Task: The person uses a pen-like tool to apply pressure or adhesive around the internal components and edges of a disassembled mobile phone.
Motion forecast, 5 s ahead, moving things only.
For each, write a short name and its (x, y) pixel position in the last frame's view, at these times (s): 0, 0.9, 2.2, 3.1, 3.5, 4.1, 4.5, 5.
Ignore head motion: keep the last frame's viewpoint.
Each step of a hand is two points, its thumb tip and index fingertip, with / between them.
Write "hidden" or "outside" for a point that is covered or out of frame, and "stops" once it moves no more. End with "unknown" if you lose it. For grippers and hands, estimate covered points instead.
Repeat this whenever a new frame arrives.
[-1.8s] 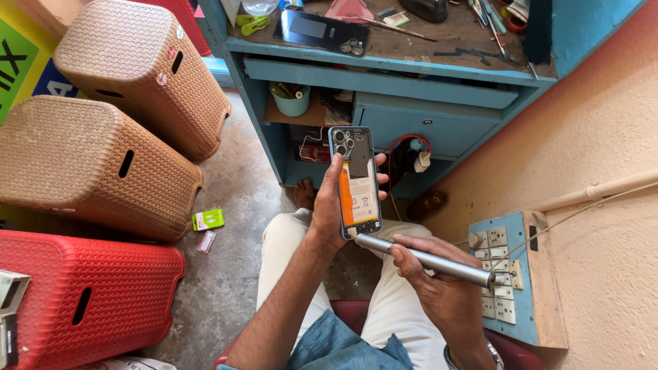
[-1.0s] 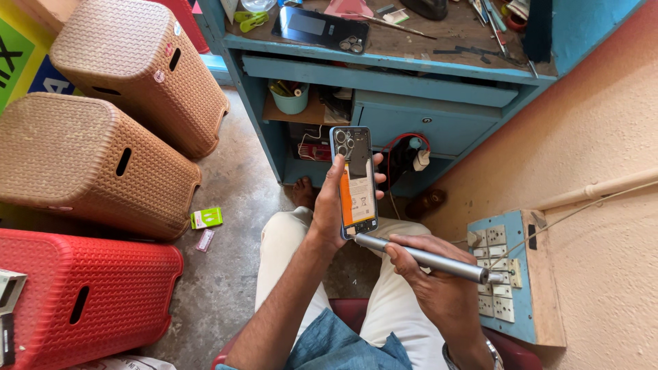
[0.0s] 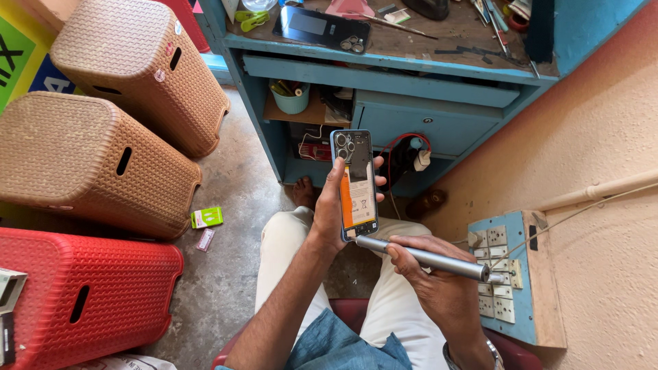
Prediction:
smartphone with exposed battery: (355, 184) (355, 188) (441, 19) (367, 162) (367, 164) (364, 168) stops
silver pen-like tool: (419, 256) (472, 230) outside (449, 241) (449, 245) (439, 239) (434, 238) (433, 236)
left hand: (336, 162)/(367, 153) (348, 167)/(375, 163) (449, 13)/(455, 19) (328, 129)/(388, 128) (329, 132)/(386, 129) (339, 141)/(383, 137) (332, 140)/(378, 135) (329, 139)/(378, 135)
right hand: (391, 250)/(392, 239) (450, 214)/(445, 205) outside (423, 231)/(424, 216) (420, 235)/(421, 220) (409, 229)/(412, 219) (405, 227)/(407, 217) (403, 224)/(405, 217)

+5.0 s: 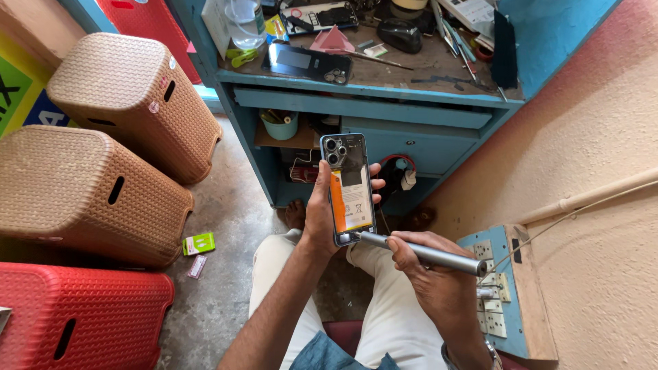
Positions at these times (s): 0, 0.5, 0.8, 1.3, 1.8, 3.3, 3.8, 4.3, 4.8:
silver pen-like tool: (419, 253) (416, 233) (409, 212) (403, 208) (408, 215) (443, 239) (436, 254) (434, 263) (435, 260)
left hand: (318, 164)/(364, 159) (308, 168)/(355, 160) (304, 166)/(351, 157) (300, 166)/(349, 156) (302, 164)/(347, 154) (299, 170)/(354, 169) (303, 170)/(353, 164) (314, 172)/(359, 168) (313, 175)/(358, 169)
right hand: (391, 242)/(393, 235) (380, 232)/(384, 223) (369, 223)/(373, 214) (359, 223)/(362, 214) (363, 227)/(367, 218) (395, 240)/(395, 228) (390, 245)/(392, 232) (386, 254)/(391, 237) (396, 252)/(400, 237)

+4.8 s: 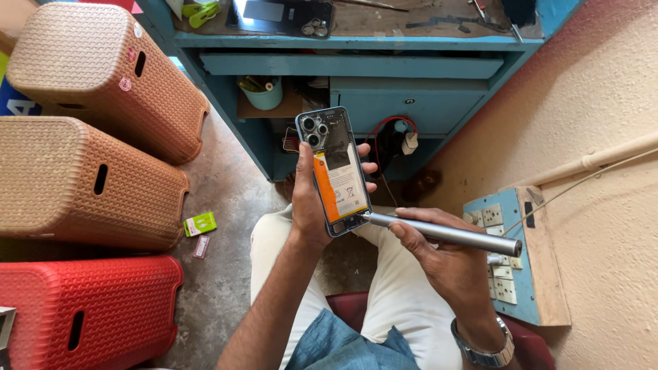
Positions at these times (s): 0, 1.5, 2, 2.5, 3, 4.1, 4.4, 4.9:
smartphone with exposed battery: (334, 171) (332, 185) (332, 185) (333, 185) (333, 184) outside outside (351, 122)
silver pen-like tool: (441, 232) (427, 239) (429, 239) (444, 237) (445, 236) outside outside (480, 160)
left hand: (297, 148)/(350, 136) (298, 167)/(344, 151) (296, 166)/(343, 152) (295, 166)/(344, 152) (295, 165)/(344, 152) outside/(434, 5) outside (323, 86)/(373, 84)
right hand: (397, 227)/(401, 210) (391, 234)/(394, 225) (393, 235)/(397, 224) (404, 233)/(408, 222) (405, 230)/(409, 219) outside outside (451, 148)/(451, 145)

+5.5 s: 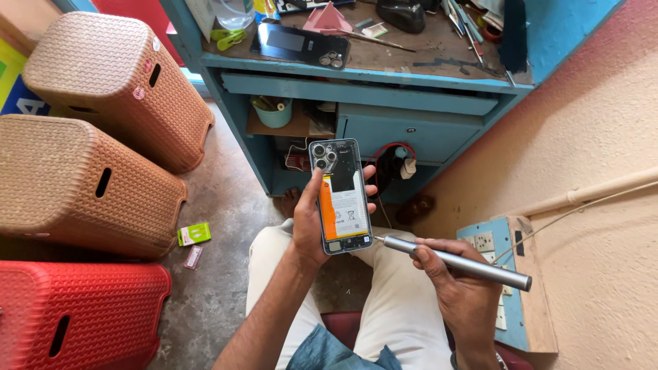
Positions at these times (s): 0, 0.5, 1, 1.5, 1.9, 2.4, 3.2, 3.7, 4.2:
smartphone with exposed battery: (340, 195) (344, 198) (343, 199) (344, 199) (342, 200) (358, 193) (428, 46) (422, 30) (350, 171)
silver pen-like tool: (453, 261) (449, 267) (448, 264) (449, 263) (450, 263) (487, 220) (499, 27) outside (465, 232)
left hand: (314, 170)/(355, 158) (345, 199)/(363, 169) (343, 210)/(359, 169) (344, 209)/(362, 170) (341, 209)/(358, 170) (357, 197)/(374, 161) (430, 52)/(443, 51) (421, 22)/(439, 27) (327, 146)/(364, 135)
right hand: (422, 252)/(425, 241) (413, 258)/(418, 244) (411, 255)/(416, 241) (411, 254)/(416, 240) (412, 252)/(418, 239) (450, 201)/(456, 196) (469, 23)/(474, 29) outside (442, 219)/(441, 213)

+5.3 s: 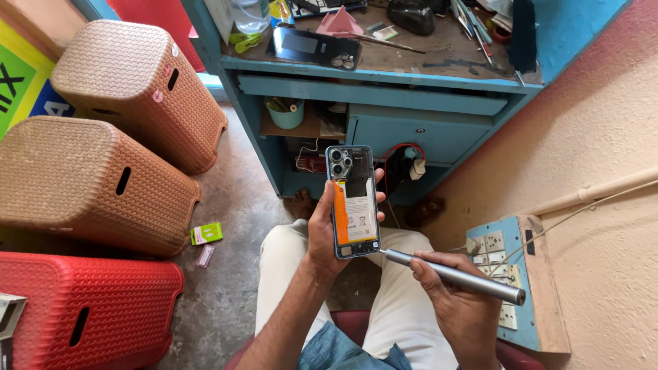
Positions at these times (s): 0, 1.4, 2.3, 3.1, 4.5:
smartphone with exposed battery: (353, 201) (358, 206) (351, 199) (358, 193) (398, 89)
silver pen-like tool: (452, 274) (445, 269) (452, 266) (470, 252) (552, 46)
left hand: (325, 181)/(362, 164) (333, 188)/(364, 166) (339, 193)/(359, 165) (356, 193)/(375, 164) (405, 93)/(415, 72)
right hand: (416, 267)/(420, 253) (412, 259)/(418, 251) (415, 257)/(421, 245) (431, 243)/(434, 233) (517, 32)/(520, 34)

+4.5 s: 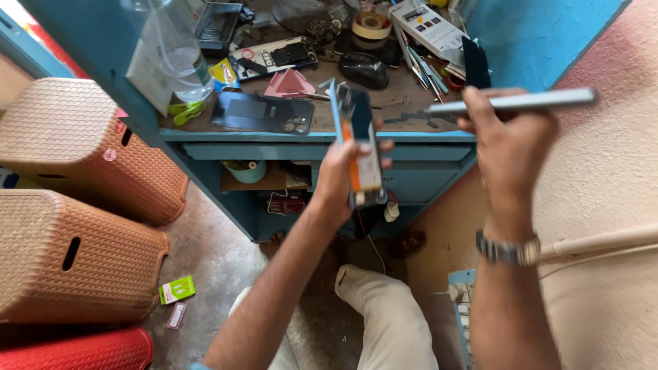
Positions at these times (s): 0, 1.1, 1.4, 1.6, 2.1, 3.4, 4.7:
smartphone with exposed battery: (359, 144) (343, 164) (321, 231) (317, 245) (319, 257) (319, 251) (395, 83)
silver pen-like tool: (510, 104) (477, 236) (440, 327) (436, 339) (431, 361) (424, 323) (463, 69)
left hand: (365, 150)/(375, 122) (323, 147)/(367, 135) (298, 219)/(341, 197) (295, 236)/(337, 211) (313, 276)/(341, 218) (317, 273)/(333, 213) (395, 92)/(409, 97)
right hand: (472, 90)/(476, 91) (435, 219)/(440, 215) (398, 312)/(403, 296) (394, 328)/(399, 311) (384, 345)/(394, 326) (385, 315)/(390, 302) (430, 69)/(434, 74)

